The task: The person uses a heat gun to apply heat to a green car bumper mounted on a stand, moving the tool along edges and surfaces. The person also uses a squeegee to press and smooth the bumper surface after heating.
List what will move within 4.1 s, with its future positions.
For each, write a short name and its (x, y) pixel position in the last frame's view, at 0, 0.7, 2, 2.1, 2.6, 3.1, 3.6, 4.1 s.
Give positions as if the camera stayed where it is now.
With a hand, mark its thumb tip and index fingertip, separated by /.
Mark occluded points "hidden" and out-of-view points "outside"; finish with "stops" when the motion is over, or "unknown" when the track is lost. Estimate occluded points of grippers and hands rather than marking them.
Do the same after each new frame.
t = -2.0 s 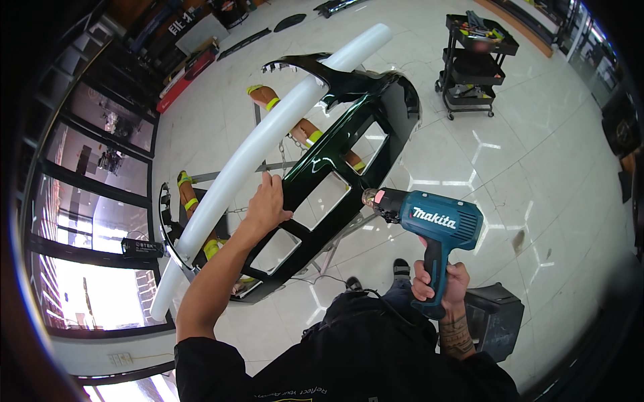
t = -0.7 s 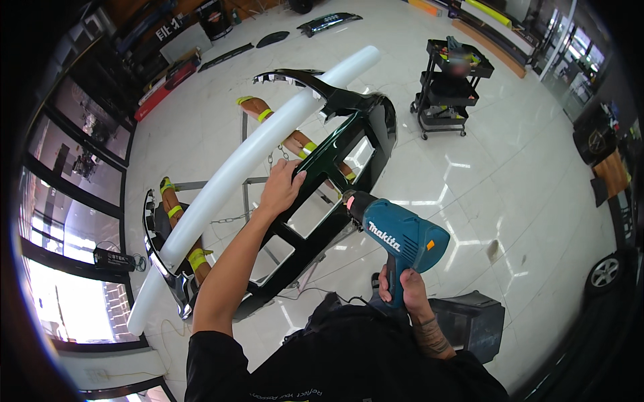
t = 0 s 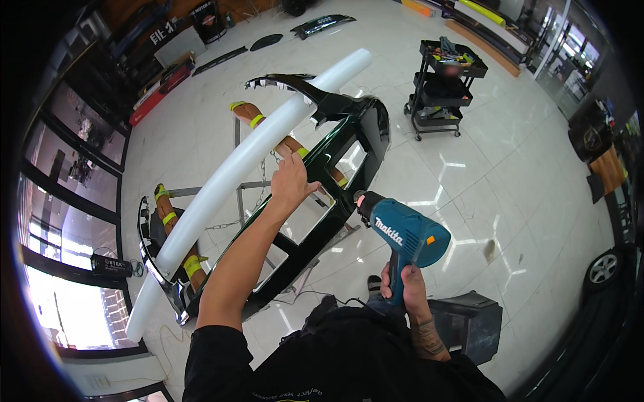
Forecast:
teal Makita heat gun: (406, 232) (397, 229) (374, 232) (369, 230) (430, 220) (430, 189) (418, 182) (447, 171)
left hand: (316, 186)/(296, 161) (329, 195)/(337, 182) (249, 235)/(250, 222) (256, 253)/(256, 241) (305, 258)/(299, 243) (302, 260)/(293, 246) (293, 200)/(289, 187) (314, 181)/(299, 158)
right hand: (411, 268)/(387, 270) (409, 263)/(387, 269) (404, 250)/(369, 258) (400, 246)/(370, 263) (449, 241)/(427, 265) (449, 212)/(421, 231) (442, 201)/(404, 199) (466, 187)/(437, 185)

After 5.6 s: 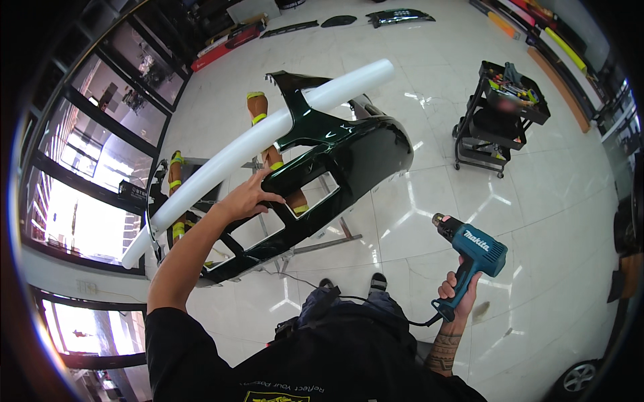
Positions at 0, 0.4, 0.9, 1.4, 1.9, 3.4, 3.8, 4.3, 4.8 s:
teal Makita heat gun: (477, 248) (466, 244) (402, 217) (397, 214) (460, 242) (391, 201) (435, 229) (473, 259) (476, 262)
left hand: (266, 216)/(284, 203) (271, 214)/(285, 203) (275, 215)/(286, 204) (326, 207)/(332, 185) (335, 216)/(343, 188) (321, 160)/(315, 145) (328, 168)/(314, 153) (324, 171)/(314, 151) (317, 179)/(314, 149)
right hand: (481, 274)/(463, 256) (471, 268)/(450, 250) (416, 245)/(385, 271) (408, 241)/(377, 260) (463, 263)/(434, 275) (409, 231)/(377, 256) (441, 255)/(412, 270) (476, 281)/(448, 286) (474, 282)/(448, 286)

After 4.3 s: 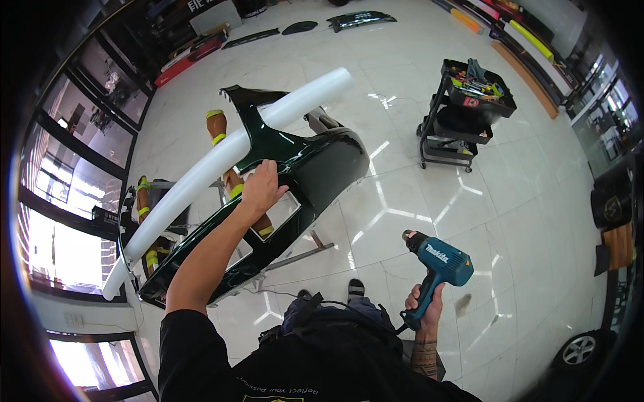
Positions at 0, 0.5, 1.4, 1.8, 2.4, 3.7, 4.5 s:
teal Makita heat gun: (444, 262) (448, 264) (325, 275) (365, 382) outside (111, 320) (100, 268)
left hand: (285, 188)/(273, 170) (278, 197)/(272, 168) (208, 255)/(202, 232) (157, 283)/(151, 268) (154, 290)/(148, 277) (161, 298)/(163, 291) (125, 275)/(127, 270)
right hand: (449, 283)/(421, 291) (448, 283)/(422, 290) (342, 304)/(324, 310) (349, 390)/(340, 382) outside (106, 339)/(118, 329) (95, 289)/(110, 278)

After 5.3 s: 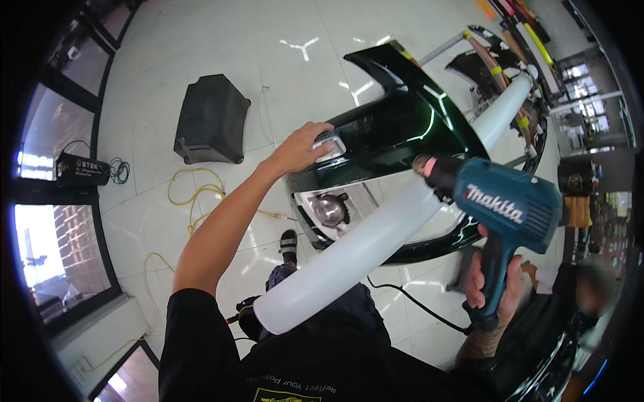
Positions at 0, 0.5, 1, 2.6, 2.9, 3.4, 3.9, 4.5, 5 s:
teal Makita heat gun: (503, 206) (470, 329) (307, 265) (306, 312) (306, 304) (351, 313) (380, 281) hidden hidden
left hand: (329, 147)/(331, 129) (237, 165)/(239, 156) (244, 205)/(248, 205) (290, 192)/(286, 193) (294, 196)/(294, 198) (246, 191)/(245, 190) (212, 289)/(210, 287) (228, 284)/(228, 281) (225, 285)/(224, 282)
right hand: (524, 254)/(483, 227) (456, 357)/(447, 322) (298, 305)/(290, 296) (269, 316)/(276, 314) (276, 309)/(283, 308) (332, 314)/(347, 305) (362, 266)/(364, 263) (299, 241)/(304, 237) (309, 238)/(317, 233)

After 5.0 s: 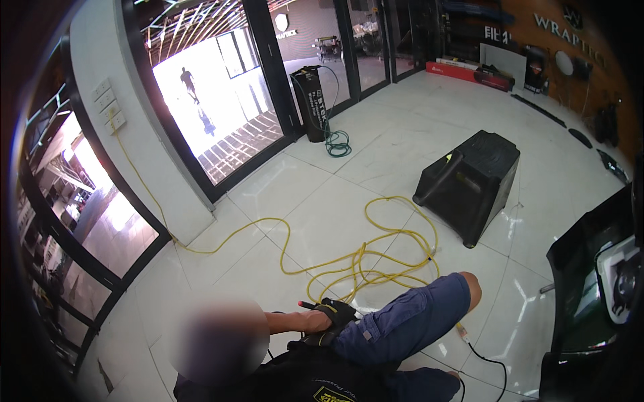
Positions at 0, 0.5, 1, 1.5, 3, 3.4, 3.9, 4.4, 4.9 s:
black squeegee: hidden (397, 258) (496, 389) outside (581, 375) hidden hidden (580, 367) hidden
left hand: (327, 330)/(328, 327) (403, 249)/(399, 252) (500, 377)/(509, 380) unknown
right hand: (452, 385)/(461, 387) outside (483, 378)/(488, 378) (535, 398)/(530, 401) unknown

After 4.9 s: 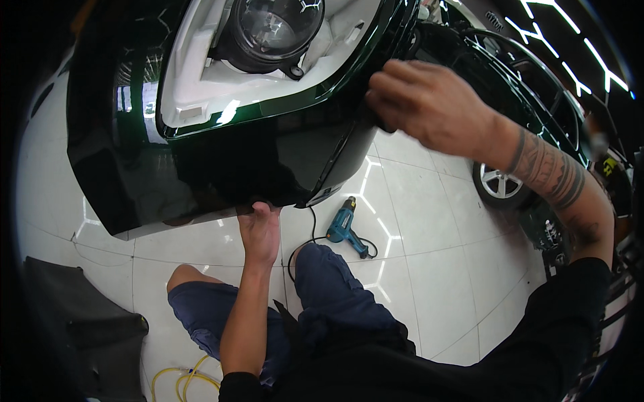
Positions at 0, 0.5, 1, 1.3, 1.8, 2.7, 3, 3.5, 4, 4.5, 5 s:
teal Makita heat gun: (341, 225) (341, 225) (341, 225) (341, 225) (341, 225) (361, 220) (367, 218) (443, 287) (397, 322) hidden hidden
black squeegee: (382, 109) (340, 209) (346, 247) (320, 245) (254, 273) (256, 247) (272, 238) (266, 235) (261, 235) (261, 239) (277, 245)
left hand: (255, 210)/(255, 178) (257, 207)/(260, 182) (276, 199)/(286, 207) (303, 227)/(310, 229) (281, 232)/(279, 238) (249, 193)/(270, 210) (274, 193)/(294, 211) (252, 209)/(279, 197) (252, 205)/(277, 204) (254, 193)/(273, 210) (244, 197)/(264, 203)
right hand: (394, 113)/(390, 102) (355, 227)/(337, 220) (346, 243)/(328, 232) (318, 256)/(307, 240) (369, 267)/(381, 257) (340, 239)/(342, 240) (370, 233)/(369, 234) (421, 316)/(414, 300) (393, 339)/(387, 318) unknown

